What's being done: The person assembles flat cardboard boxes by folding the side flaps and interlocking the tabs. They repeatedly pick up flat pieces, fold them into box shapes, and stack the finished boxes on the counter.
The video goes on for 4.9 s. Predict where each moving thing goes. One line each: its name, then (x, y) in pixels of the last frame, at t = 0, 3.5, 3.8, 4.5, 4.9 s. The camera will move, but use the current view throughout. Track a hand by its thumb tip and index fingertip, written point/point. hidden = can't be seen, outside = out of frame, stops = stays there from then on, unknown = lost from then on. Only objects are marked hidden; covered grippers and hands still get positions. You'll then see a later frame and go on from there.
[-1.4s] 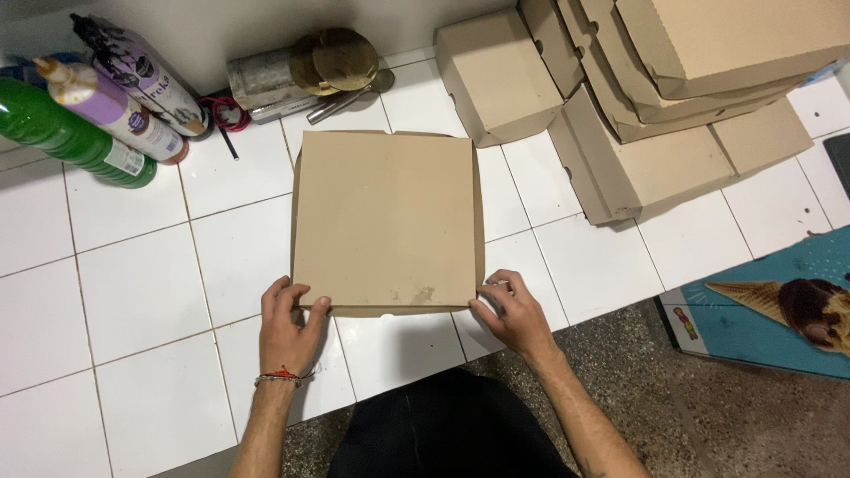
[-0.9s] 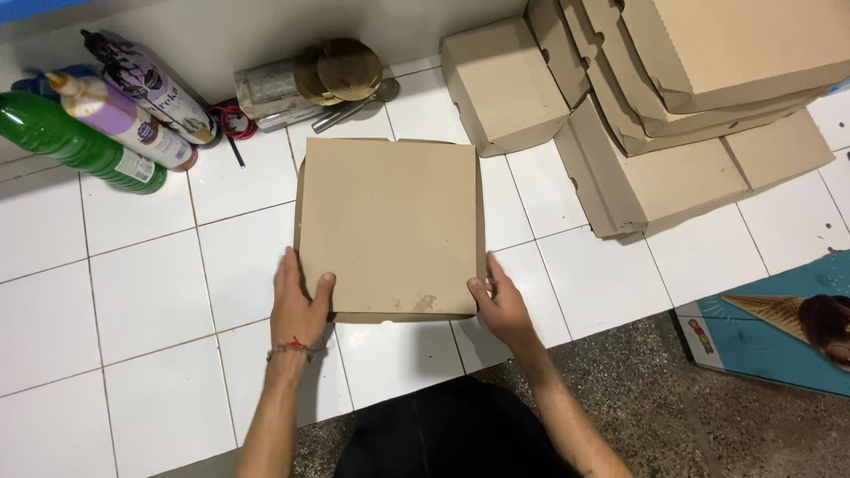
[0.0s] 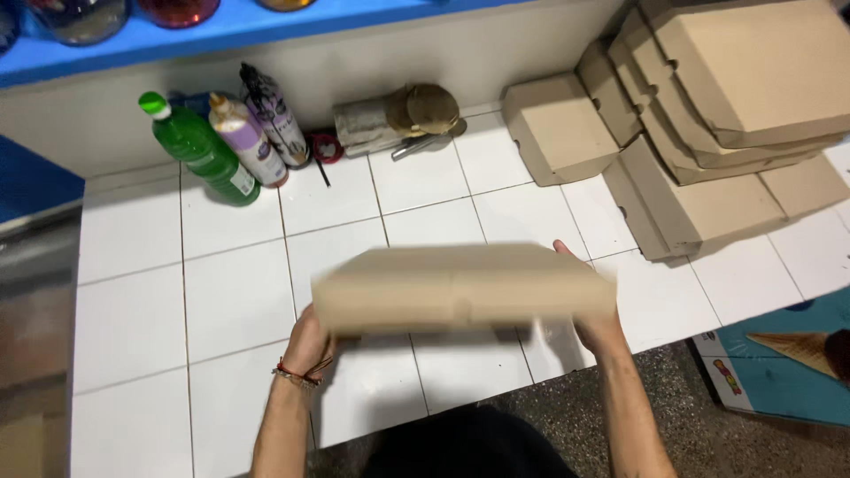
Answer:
closed cardboard pizza box: (462, 285) (835, 40) (835, 40) hidden hidden
right hand: (564, 289)/(553, 268) (632, 261)/(654, 226) (477, 412)/(464, 396) outside outside

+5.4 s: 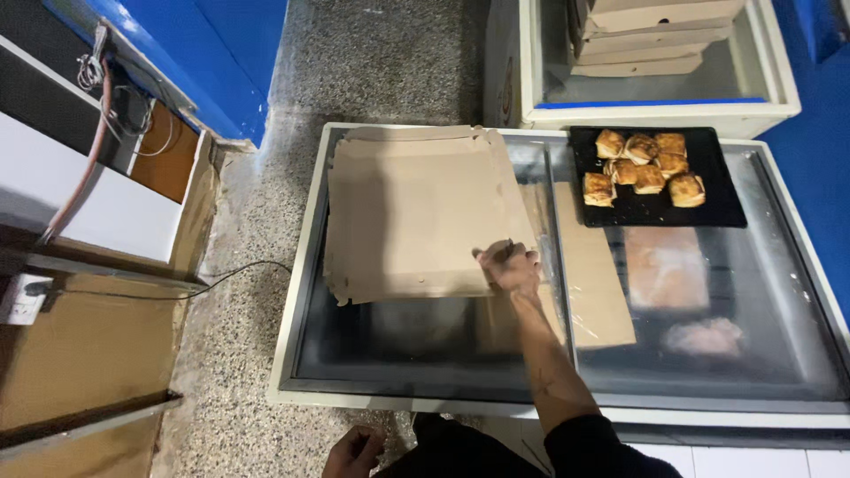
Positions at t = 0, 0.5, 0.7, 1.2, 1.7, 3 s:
cardboard box blank with notched flaps: (414, 216) (414, 214) (415, 216) (411, 226) (408, 230) (394, 230)
left hand: (378, 428)/(380, 440) (394, 407)/(393, 421) (411, 376)/(409, 384) (482, 305)/(475, 281) (474, 294)/(468, 297) (430, 271)/(431, 273)
right hand: (485, 254)/(507, 253) (500, 256)/(509, 258) (501, 262)/(504, 265) (485, 292)/(486, 290) (477, 294)/(481, 291) (461, 282)/(457, 283)

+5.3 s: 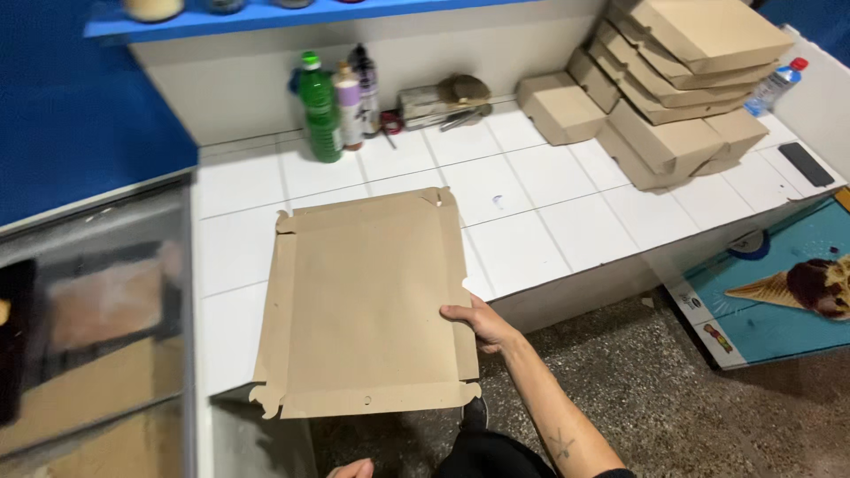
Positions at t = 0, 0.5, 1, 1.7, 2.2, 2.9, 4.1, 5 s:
cardboard box blank with notched flaps: (367, 303) (489, 230) (501, 211) (494, 196) (495, 187) (500, 182) (502, 184) (466, 191)
right hand: (440, 309)/(438, 293) (558, 217)/(559, 210) (513, 293)/(498, 271) (493, 264)/(497, 267) (496, 242)/(496, 247) (506, 240)/(506, 242) (506, 243)/(505, 244) (557, 234)/(542, 228)

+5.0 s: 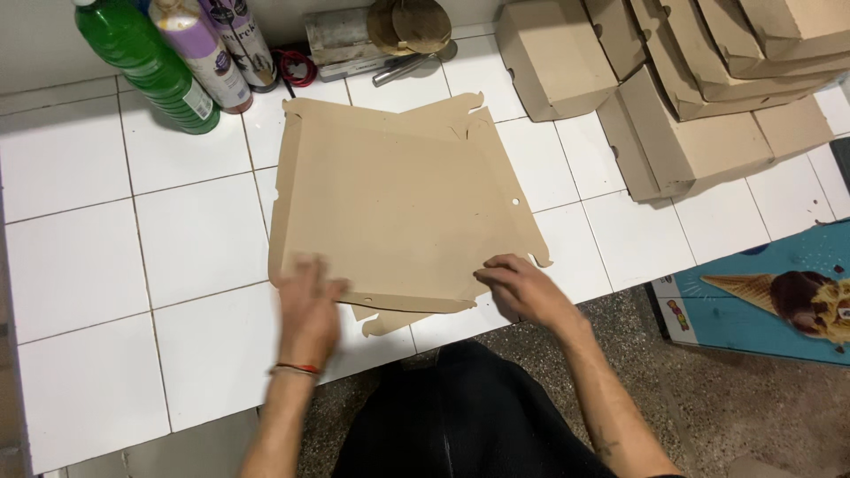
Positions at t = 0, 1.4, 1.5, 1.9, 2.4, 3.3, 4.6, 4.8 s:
cardboard box blank with notched flaps: (382, 210) (359, 211) (355, 211) (337, 226) (380, 217) (397, 219) (346, 222) (343, 220)
left hand: (337, 303)/(348, 288) (412, 316)/(410, 321) (406, 315)/(402, 321) (402, 325)/(399, 333) (419, 332)/(397, 334) (424, 347)/(394, 331) (416, 314)/(415, 312) (406, 316)/(404, 318)
right hand: (498, 288)/(480, 273) (423, 298)/(429, 298) (423, 298)/(424, 299) (427, 302)/(417, 295) (426, 309)/(420, 297) (427, 326)/(422, 319) (442, 314)/(431, 297) (437, 302)/(424, 290)

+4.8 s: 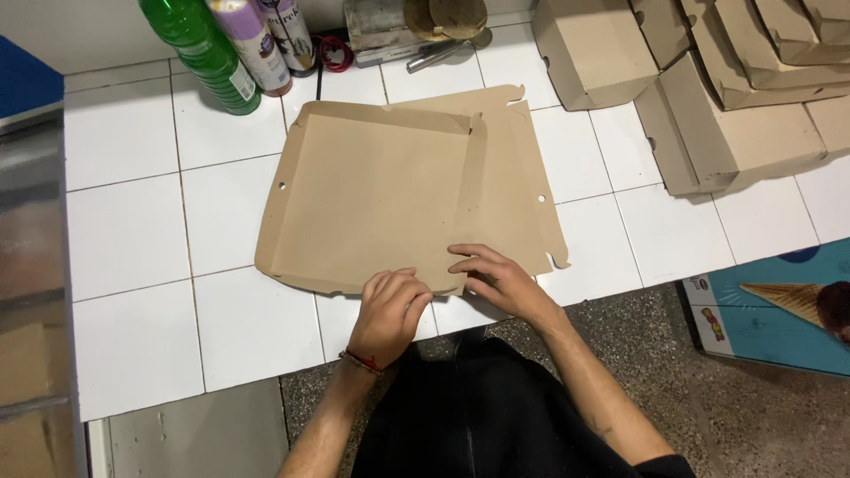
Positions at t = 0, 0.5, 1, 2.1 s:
cardboard box blank with notched flaps: (375, 199) (377, 204) (375, 199) (360, 190)
left hand: (430, 296)/(429, 298) (406, 294)/(407, 296) (410, 289)/(406, 294) (411, 300)/(404, 299)
right hand: (462, 284)/(450, 271) (430, 271)/(432, 272) (432, 272)/(431, 254) (423, 283)/(417, 269)

